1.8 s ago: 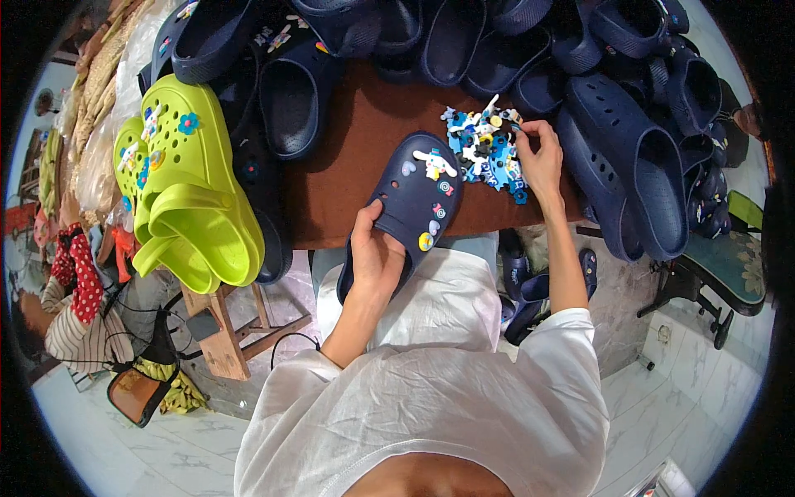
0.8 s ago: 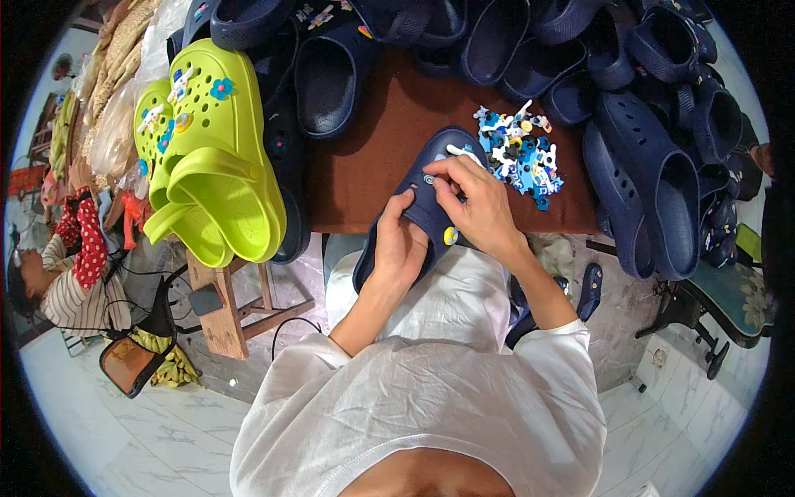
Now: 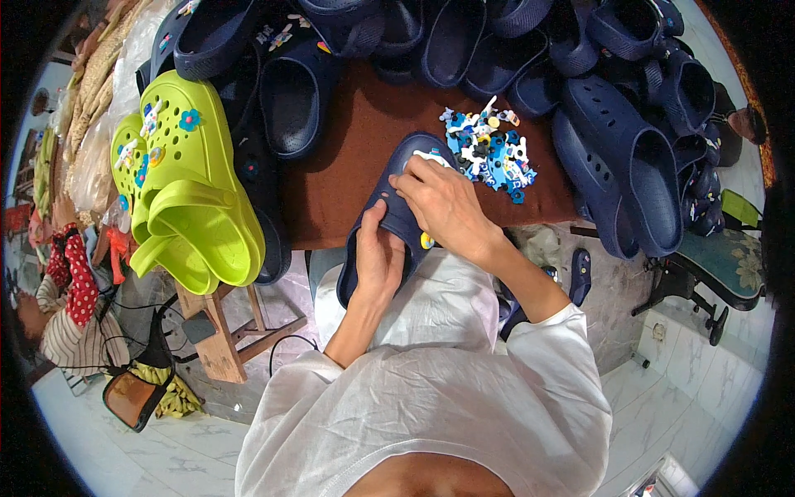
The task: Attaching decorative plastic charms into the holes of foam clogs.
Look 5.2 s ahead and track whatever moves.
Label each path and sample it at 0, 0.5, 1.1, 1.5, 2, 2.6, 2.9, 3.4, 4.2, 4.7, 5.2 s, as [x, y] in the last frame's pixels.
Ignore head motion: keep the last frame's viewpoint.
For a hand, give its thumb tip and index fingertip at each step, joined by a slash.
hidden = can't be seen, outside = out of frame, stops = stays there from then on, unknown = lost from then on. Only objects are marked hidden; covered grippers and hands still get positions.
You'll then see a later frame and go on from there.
blue paw charm: hidden hidden hidden hidden hidden hidden hidden [387, 197] [365, 196] [362, 196] [368, 196]
left hand: [379, 202]/[392, 192] [373, 201]/[390, 191] [363, 211]/[382, 191] [360, 214]/[375, 201] [361, 213]/[376, 199] [361, 213]/[377, 201] [362, 214]/[377, 201] [365, 212]/[378, 202] [362, 193]/[376, 187] [365, 197]/[376, 190] [357, 196]/[377, 192]
right hand: [407, 194]/[399, 180] [410, 210]/[401, 186] [491, 161]/[497, 145] [474, 161]/[490, 148] [477, 158]/[493, 148] [479, 159]/[482, 144] [416, 199]/[413, 185] [409, 215]/[396, 202] [382, 202]/[375, 190] stops

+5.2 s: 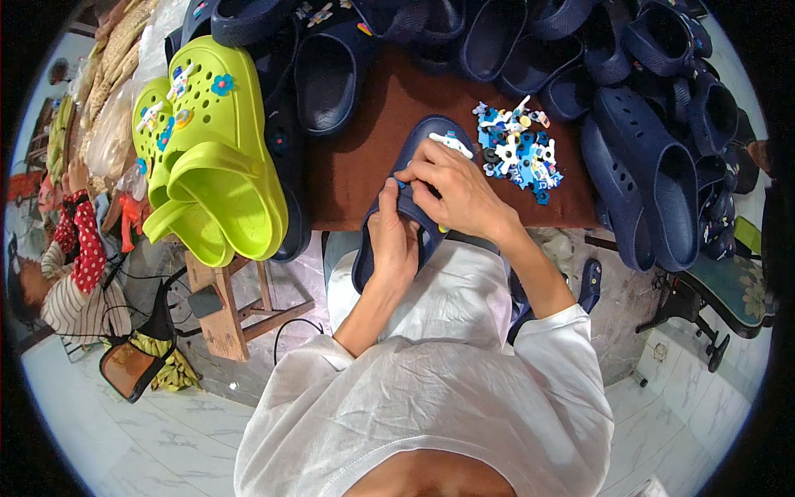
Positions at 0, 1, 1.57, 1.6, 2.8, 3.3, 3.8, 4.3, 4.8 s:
navy foam clog with many charms: [416, 201] [414, 196] [419, 206] [418, 206] [443, 164] [545, 94] [584, 37] stops
swirl candy charm: hidden [409, 169] [419, 177] [418, 177] [442, 137] [560, 52] outside [604, 5] [604, 5]
blue paw charm: [399, 179] [401, 182] [402, 189] [402, 188] [420, 160] [539, 66] outside [587, 4] [587, 4]
left hand: [386, 179]/[406, 177] [400, 173]/[411, 172] [388, 183]/[412, 180] [387, 187]/[410, 183] [430, 186]/[417, 156] [501, 198]/[497, 155] [453, 193]/[459, 178] [472, 148]/[480, 131] [596, 190]/[604, 136]
right hand: [417, 185]/[407, 175] [479, 200]/[464, 188] [458, 165]/[462, 142] [456, 166]/[460, 141] [430, 258]/[454, 221] [501, 191]/[513, 168] [534, 90]/[544, 91] [536, 94]/[552, 92] [520, 113]/[548, 97]

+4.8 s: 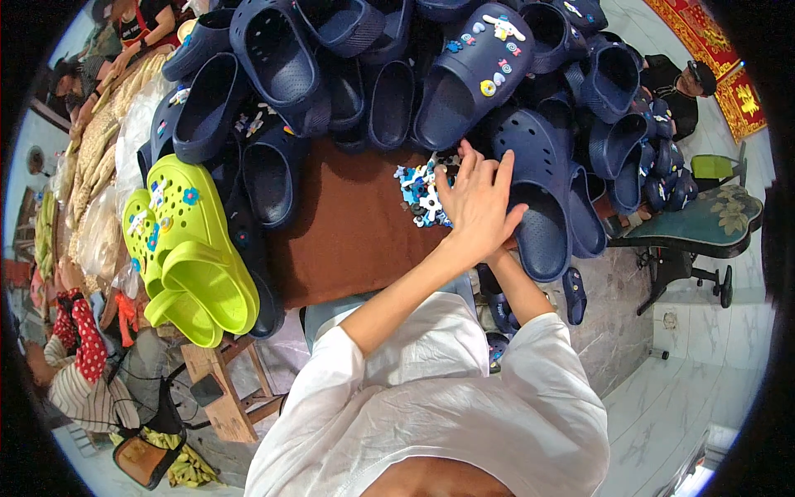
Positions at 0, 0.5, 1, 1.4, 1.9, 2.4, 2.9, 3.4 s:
navy foam clog: [535, 194] [543, 212] [369, 269] [346, 267] [348, 261] [349, 259] [347, 261] [342, 266]
white long-eared character charm: hidden hidden hidden hidden hidden [431, 175] [391, 218] [391, 221]
left hand: [512, 205]/[501, 156] [503, 202]/[519, 173] [341, 262]/[359, 241] [331, 268]/[347, 248] [348, 294]/[348, 279] [355, 261]/[356, 250] [331, 227]/[343, 209] [329, 241]/[343, 222]
right hand: [431, 165]/[452, 142] [437, 210]/[453, 185] [450, 217]/[463, 194] [454, 209]/[460, 190] [419, 166]/[439, 161] [424, 185]/[436, 167] [394, 233]/[388, 206] [401, 228]/[391, 209]

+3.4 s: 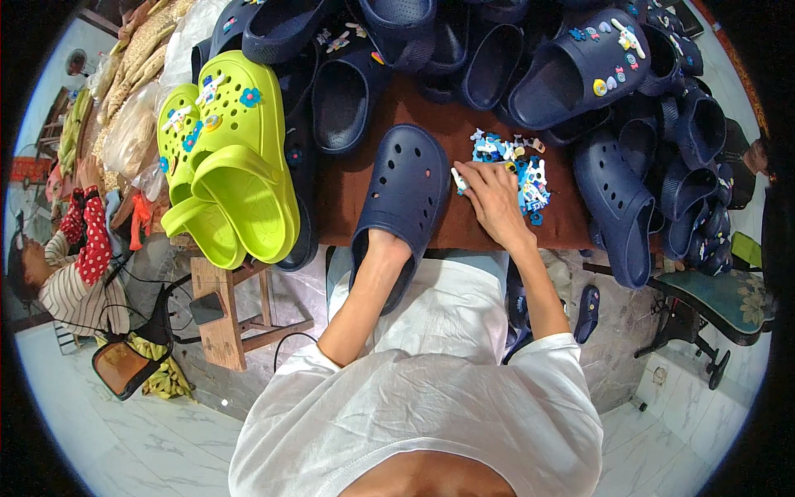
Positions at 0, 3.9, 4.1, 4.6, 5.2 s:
navy foam clog: [400, 214] hidden hidden hidden [409, 229]
white long-eared character charm: [460, 181] [448, 182] [442, 178] [437, 173] [436, 171]
right hand: [467, 192]/[463, 169] [451, 184]/[459, 175] [443, 184]/[448, 171] [442, 189]/[443, 166] [445, 183]/[441, 163]

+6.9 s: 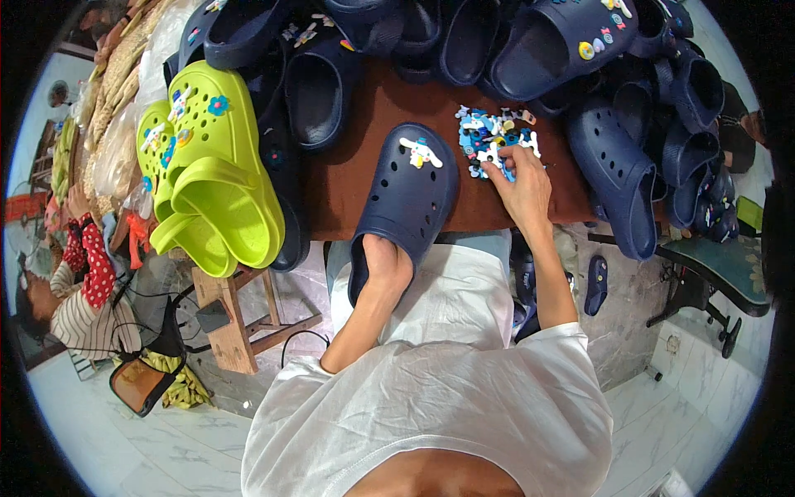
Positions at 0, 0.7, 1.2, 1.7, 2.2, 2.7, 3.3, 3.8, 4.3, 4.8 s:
white long-eared character charm: [420, 153] [406, 143] stops
left hand: [378, 206]/[398, 186] [375, 205]/[392, 184] [381, 207]/[398, 186] [376, 191]/[400, 173] [378, 186]/[404, 169] [380, 187]/[406, 171] [379, 186]/[405, 168] [378, 187]/[404, 171] [374, 192]/[401, 176] [376, 195]/[397, 176]
right hand: [488, 166]/[506, 157] [507, 169]/[508, 161] [473, 175]/[481, 163] [442, 168]/[438, 164] [432, 163]/[431, 157] [432, 163]/[432, 159] [422, 147]/[420, 131] [424, 146]/[419, 133] [442, 154]/[434, 143] [437, 175]/[433, 158]

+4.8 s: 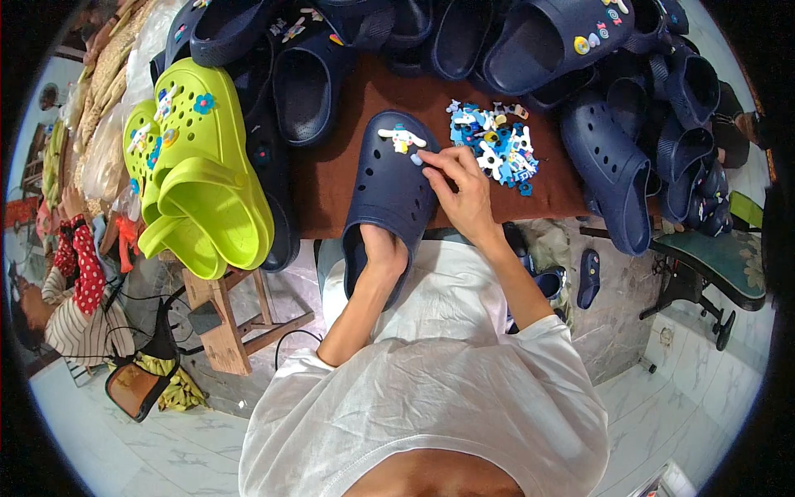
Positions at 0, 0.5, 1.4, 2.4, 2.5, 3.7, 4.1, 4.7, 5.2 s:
blue and white lettering charm: hidden hidden hidden [457, 194] [453, 194] [420, 206] stops
left hand: [367, 191]/[388, 171] [369, 191]/[387, 174] [380, 208]/[396, 192] [380, 229]/[397, 210] [386, 226]/[399, 210] [397, 217]/[397, 231] [396, 216]/[399, 225] [396, 219]/[401, 206] [372, 211]/[386, 196]
right hand: [429, 171]/[426, 153] [490, 177]/[491, 170] [482, 166]/[485, 160] [461, 183]/[464, 177] [457, 186]/[459, 178] [421, 201]/[428, 189] [421, 214]/[430, 187] [463, 179]/[464, 168] [454, 176]/[462, 162]

